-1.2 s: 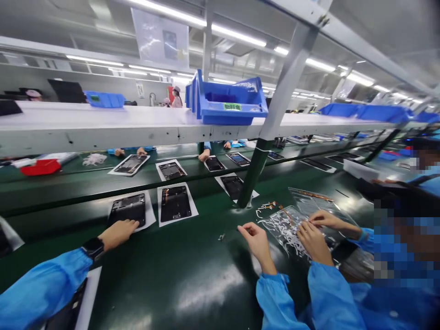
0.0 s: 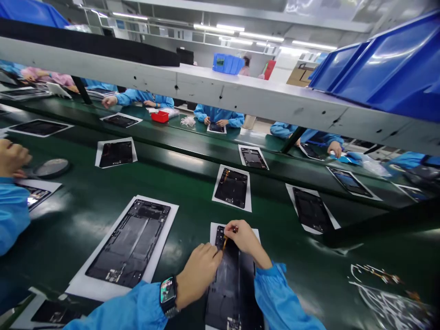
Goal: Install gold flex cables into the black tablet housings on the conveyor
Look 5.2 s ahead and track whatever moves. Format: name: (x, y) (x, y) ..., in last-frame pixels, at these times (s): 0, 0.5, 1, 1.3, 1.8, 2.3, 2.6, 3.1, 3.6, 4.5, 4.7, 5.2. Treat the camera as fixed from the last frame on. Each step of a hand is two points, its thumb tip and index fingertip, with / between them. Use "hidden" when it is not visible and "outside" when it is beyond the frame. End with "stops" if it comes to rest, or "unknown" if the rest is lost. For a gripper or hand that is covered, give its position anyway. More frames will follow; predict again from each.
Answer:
left hand: (216, 261)/(220, 261) (219, 259)/(224, 252) (220, 261)/(224, 258) (220, 262)/(225, 258) (222, 264)/(227, 259) (221, 265)/(225, 262) (220, 265)/(225, 261) (221, 280)/(224, 265) (219, 273)/(226, 264) (216, 283)/(225, 243) stops
right hand: (228, 232)/(225, 235) (223, 232)/(229, 227) (224, 236)/(228, 230) (223, 237)/(227, 230) (224, 234)/(228, 230) (224, 234)/(229, 228) (224, 234)/(230, 228) (239, 232)/(231, 232) (236, 267)/(229, 265) (225, 271)/(218, 267) stops

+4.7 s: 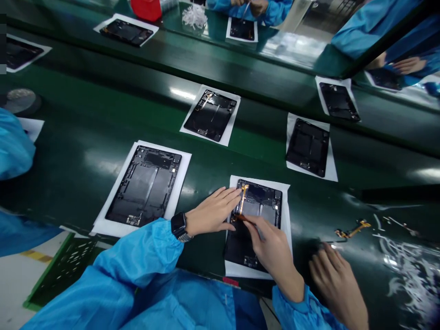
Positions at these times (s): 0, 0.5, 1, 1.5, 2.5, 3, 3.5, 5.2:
black tablet housing on white sheet: (254, 225) (254, 225) (254, 225) (254, 225) (234, 209) (214, 120) (210, 118) (210, 118)
black tablet housing on white sheet: (309, 147) (309, 147) (309, 147) (309, 147) (309, 147) (309, 147) (261, 131) (257, 234)
gold flex cable: (243, 201) (239, 198) (246, 200) (250, 209) (258, 195) hidden hidden (205, 84)
left hand: (235, 230)/(247, 198) (235, 230)/(245, 199) (234, 227)/(247, 198) (233, 230)/(245, 200) (258, 167)/(242, 166) (255, 92)/(246, 99) (259, 150)/(260, 148) (232, 166)/(222, 166)
right hand: (248, 224)/(242, 218) (245, 223)/(238, 217) (243, 221)/(233, 219) (244, 221)/(233, 217) unknown

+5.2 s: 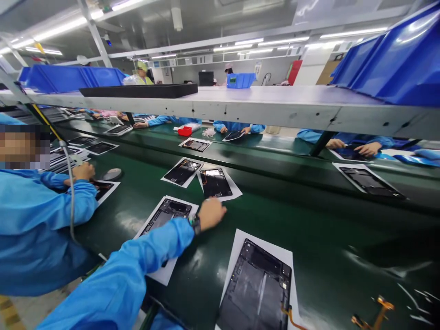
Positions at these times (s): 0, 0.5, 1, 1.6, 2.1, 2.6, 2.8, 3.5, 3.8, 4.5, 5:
black tablet housing on white sheet: (216, 182) (222, 179) (210, 173) stops
black tablet housing on white sheet: (256, 291) (256, 291) (254, 299) stops
gold flex cable: hidden hidden (291, 283) (269, 270) (253, 253) (247, 248) (246, 249) (246, 252) (247, 250) stops
left hand: (226, 213)/(220, 214) (215, 174)/(212, 171) (257, 263)/(251, 252) (266, 290)/(270, 263) (240, 271)/(243, 270) (241, 265)/(244, 266) (241, 262)/(241, 265) (242, 268)/(245, 269) (242, 271)/(246, 272) (243, 274)/(246, 274) (243, 275)/(246, 275)

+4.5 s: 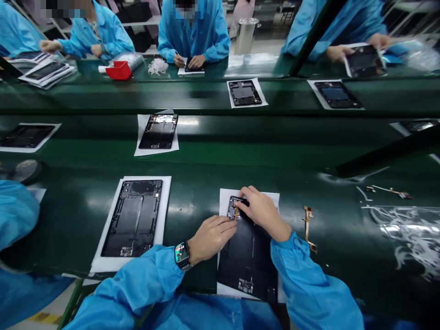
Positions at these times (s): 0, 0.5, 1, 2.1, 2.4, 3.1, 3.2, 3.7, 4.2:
gold flex cable: (236, 214) (238, 213) (238, 213) (232, 216) (229, 218) stops
left hand: (233, 233)/(237, 231) (234, 234)/(236, 232) (234, 235)/(236, 231) (228, 243)/(236, 233) (227, 244)/(234, 218) (227, 247)/(230, 212) (227, 247)/(230, 212) (227, 247)/(230, 213) (229, 252)/(231, 214)
right hand: (237, 202)/(241, 198) (238, 204)/(240, 198) (238, 202)/(241, 198) (255, 237)/(255, 232) (235, 240)/(232, 241) (235, 241)/(233, 237) (234, 242)/(232, 237) (229, 237)/(224, 236) (229, 238)/(224, 239)

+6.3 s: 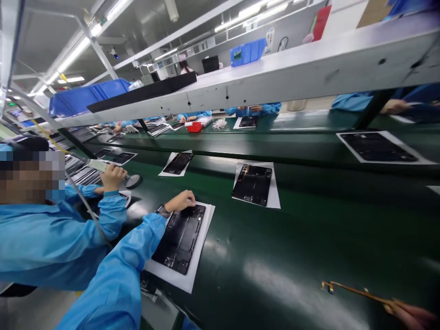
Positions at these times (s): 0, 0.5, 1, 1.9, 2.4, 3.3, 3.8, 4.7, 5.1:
black tablet housing on white sheet: (179, 237) (253, 292) (284, 320) (288, 317) stops
gold flex cable: hidden hidden outside (266, 261) (265, 264) (267, 266) (267, 268) (266, 266) (265, 270)
left hand: (197, 204)/(193, 204) (269, 232)/(271, 231) (316, 282)/(326, 284) (262, 276)/(263, 280) (264, 282)/(269, 281) (265, 290)/(270, 289) (266, 292)/(270, 290) (257, 297)/(267, 289) (257, 287)/(268, 266)

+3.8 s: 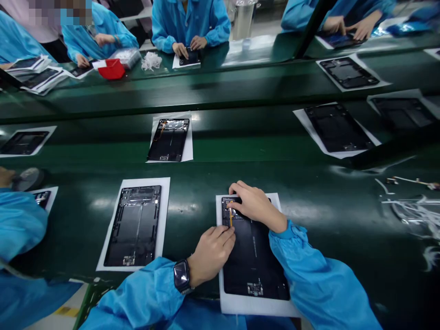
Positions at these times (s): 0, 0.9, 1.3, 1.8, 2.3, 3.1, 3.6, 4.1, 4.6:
black tablet housing on white sheet: (253, 247) (253, 247) (253, 247) (253, 247) (253, 247) (253, 247) (253, 247) (249, 245) (201, 128)
gold flex cable: (231, 218) (230, 220) (227, 224) (228, 222) (225, 223) (226, 222) (226, 225) (230, 225) (211, 192)
gold flex cable: hidden hidden hidden (330, 213) (330, 213) (330, 213) (330, 213) (346, 209) (361, 209)
left hand: (233, 242)/(236, 237) (226, 248)/(233, 237) (225, 242)/(232, 220) (226, 251)/(231, 217) (227, 252)/(229, 216) (227, 251)/(231, 216) (228, 251)/(230, 216) (228, 194)/(228, 196) (198, 103)/(193, 101)
right hand: (230, 204)/(232, 196) (249, 203)/(239, 204) (242, 240)/(240, 239) (344, 262)/(314, 253) (235, 252)/(227, 247) (233, 246)/(227, 248) (245, 240)/(240, 234) (328, 224)/(333, 223) (340, 225)/(333, 220)

